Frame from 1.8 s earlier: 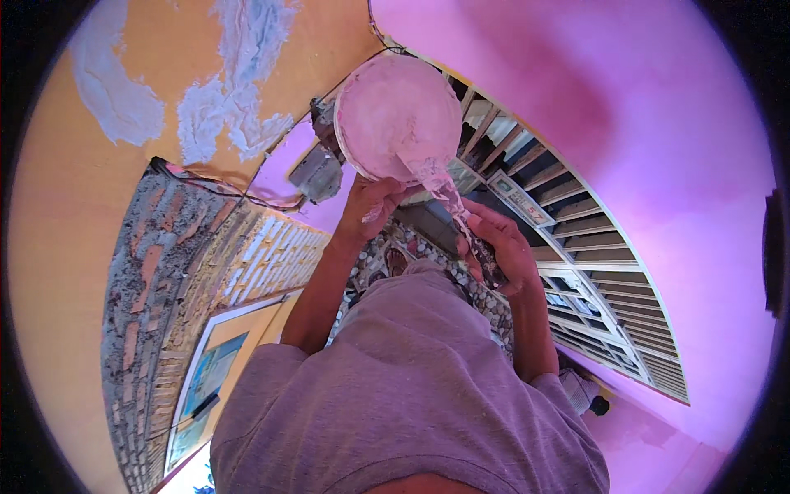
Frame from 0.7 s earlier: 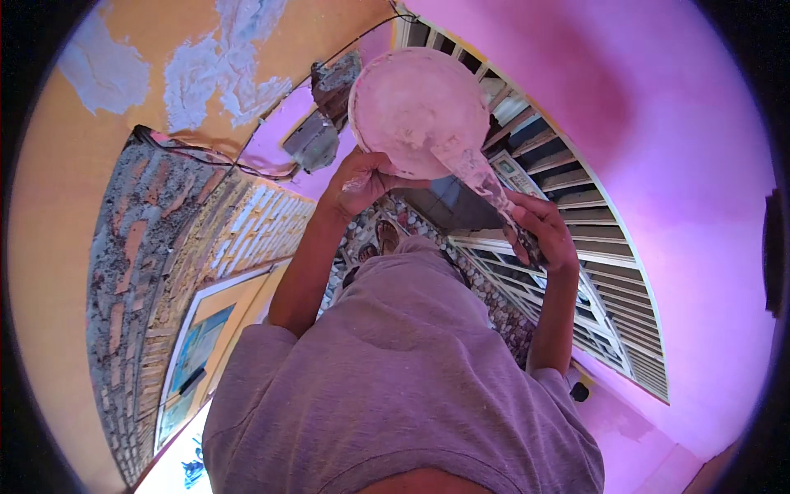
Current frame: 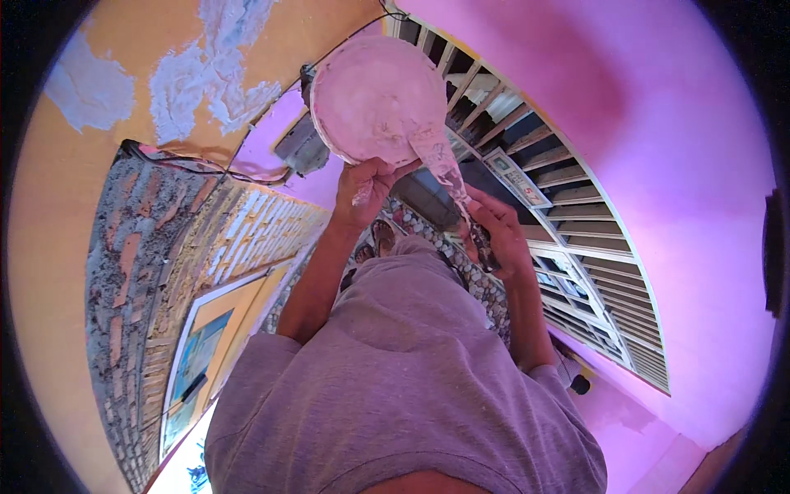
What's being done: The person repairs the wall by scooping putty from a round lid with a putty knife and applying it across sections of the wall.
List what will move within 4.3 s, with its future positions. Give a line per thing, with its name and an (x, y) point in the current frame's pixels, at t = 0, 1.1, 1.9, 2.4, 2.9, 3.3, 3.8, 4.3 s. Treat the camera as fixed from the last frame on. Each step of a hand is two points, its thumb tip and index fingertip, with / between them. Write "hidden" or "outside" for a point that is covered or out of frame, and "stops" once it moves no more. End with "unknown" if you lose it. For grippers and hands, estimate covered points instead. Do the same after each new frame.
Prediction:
round lid with putty: (378, 103) (409, 155) (431, 177) (398, 158) (382, 172) (381, 181) stops
putty knife: (454, 188) (491, 166) (477, 184) hidden hidden hidden hidden hidden
left hand: (384, 164)/(395, 136) (361, 182)/(385, 149) (389, 189)/(409, 157) (348, 188)/(372, 170) (334, 202)/(351, 200) (345, 211)/(367, 192) stops
right hand: (471, 206)/(458, 189) (510, 171)/(507, 183) (498, 181)/(482, 182) unknown

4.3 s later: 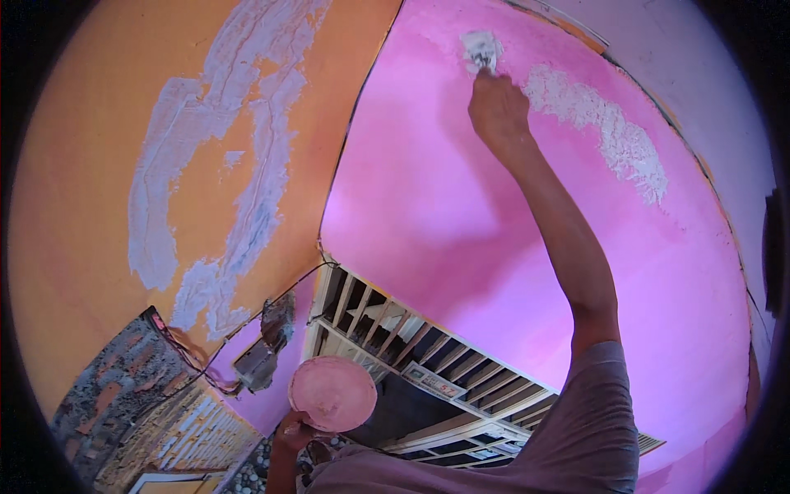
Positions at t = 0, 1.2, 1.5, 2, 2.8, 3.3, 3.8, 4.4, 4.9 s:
putty knife: (483, 63) (490, 72) (475, 91) (471, 75) (493, 107) (509, 81) (527, 79) (531, 85) (538, 61)
left hand: (304, 421)/(317, 407) (302, 422)/(317, 417) (300, 420)/(314, 419) (293, 424)/(310, 419) (295, 428)/(316, 418) (304, 413)/(320, 410) (310, 410)/(324, 397) stops
right hand: (486, 93)/(486, 86) (478, 101)/(478, 93) (465, 120)/(468, 115) (458, 107)/(459, 101) (489, 134)/(488, 132) (529, 100)/(525, 99) (551, 102)/(543, 91) (556, 92)/(543, 84) (557, 68)/(555, 67)

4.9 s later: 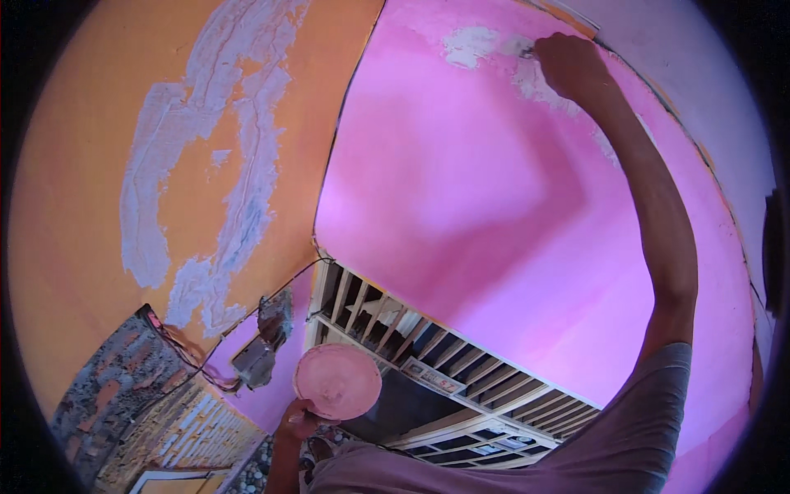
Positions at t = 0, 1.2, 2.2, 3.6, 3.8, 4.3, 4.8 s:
round lid with putty: (337, 382) (339, 385) (344, 376) (310, 329) (299, 326) (311, 325) (303, 325)
putty knife: (528, 51) (496, 68) (510, 52) (364, 361) (356, 366) (376, 369) (384, 382)
left hand: (309, 404)/(323, 397) (309, 411)/(326, 402) (313, 400)/(329, 390) (309, 371)/(317, 355) (313, 365)/(311, 342) (314, 367)/(311, 348) (328, 367)/(315, 342)
right hand: (548, 57)/(546, 56) (519, 76)/(516, 75) (533, 65)/(522, 56) (371, 390)/(371, 369) (364, 392)/(363, 371) (382, 387)/(382, 373) (400, 405)/(395, 385)

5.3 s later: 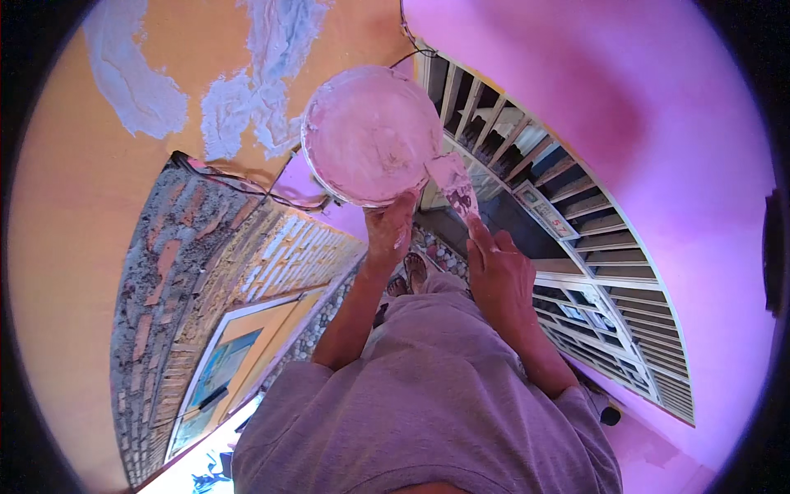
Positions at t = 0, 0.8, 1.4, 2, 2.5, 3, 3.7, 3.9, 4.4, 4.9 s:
round lid with putty: (372, 136) (404, 157) (406, 177) (427, 209) (409, 212) (317, 220) (308, 237) (311, 231) stops
putty knife: (464, 205) (477, 168) (475, 187) (462, 192) (441, 185) outside outside outside outside outside
left hand: (408, 194)/(395, 168) (405, 222)/(401, 189) (385, 231)/(390, 197) (386, 246)/(403, 211) (373, 248)/(386, 228) (297, 278)/(303, 236) (293, 294)/(295, 256) (297, 289)/(299, 251) (301, 284)/(303, 248) (303, 290)/(306, 255)
right hand: (474, 247)/(472, 220) (494, 209)/(490, 182) (503, 217)/(491, 195) (495, 215)/(481, 193) (464, 220)/(465, 199) (361, 3)/outside outside outside outside outside

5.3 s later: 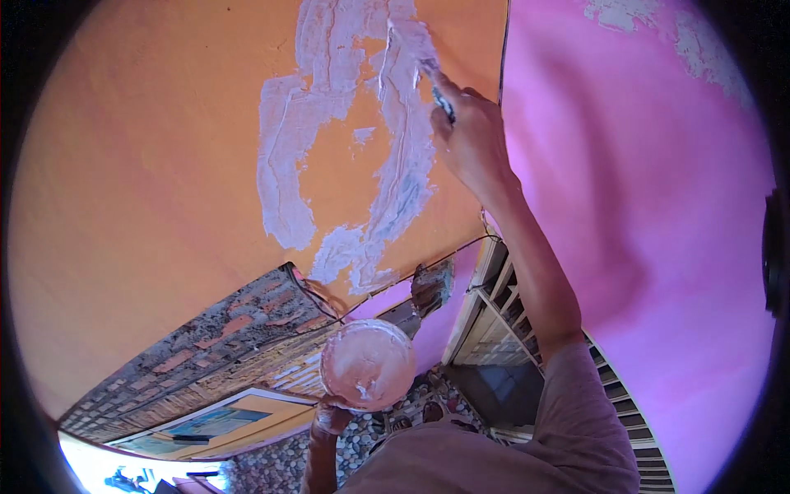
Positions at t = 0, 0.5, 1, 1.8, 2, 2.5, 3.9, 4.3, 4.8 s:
putty knife: (430, 68) (454, 89) (427, 174) (450, 101) (436, 73) (448, 85) (384, 161) (378, 122) (400, 135)
right hand: (444, 115)/(438, 75) (467, 132)/(459, 94) (449, 214)/(439, 176) (459, 146)/(455, 114) (450, 113)/(446, 79) (463, 133)/(458, 96) (397, 214)/(394, 169) (396, 174)/(393, 131) (413, 184)/(411, 142)

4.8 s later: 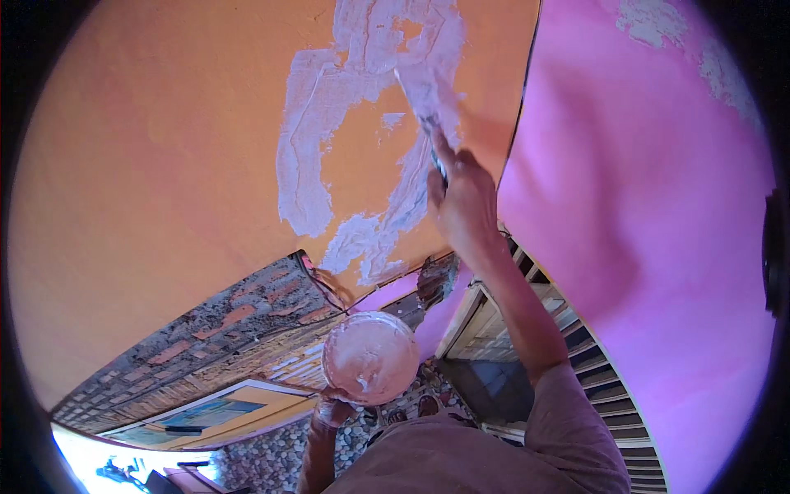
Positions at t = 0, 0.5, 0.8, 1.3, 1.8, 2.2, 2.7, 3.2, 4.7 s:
round lid with putty: (370, 357) (363, 358) (359, 360) (353, 364) (351, 369) (360, 369) (360, 368) (358, 373) (347, 378)
putty knife: (430, 122) (445, 140) (435, 206) (461, 164) (449, 186) (429, 192) (445, 172) (429, 184) (429, 228)
left hand: (345, 396)/(355, 370) (340, 397)/(348, 369) (339, 405)/(341, 382) (335, 411)/(334, 382) (337, 414)/(334, 380) (342, 415)/(340, 381) (343, 414)/(343, 384) (343, 418)/(340, 385) (329, 424)/(330, 395)
right hand: (440, 173)/(441, 130) (450, 184)/(454, 147) (440, 236)/(438, 204) (455, 205)/(467, 172) (448, 230)/(455, 193) (435, 239)/(437, 195) (445, 214)/(451, 180) (415, 225)/(435, 193) (420, 265)/(436, 230)

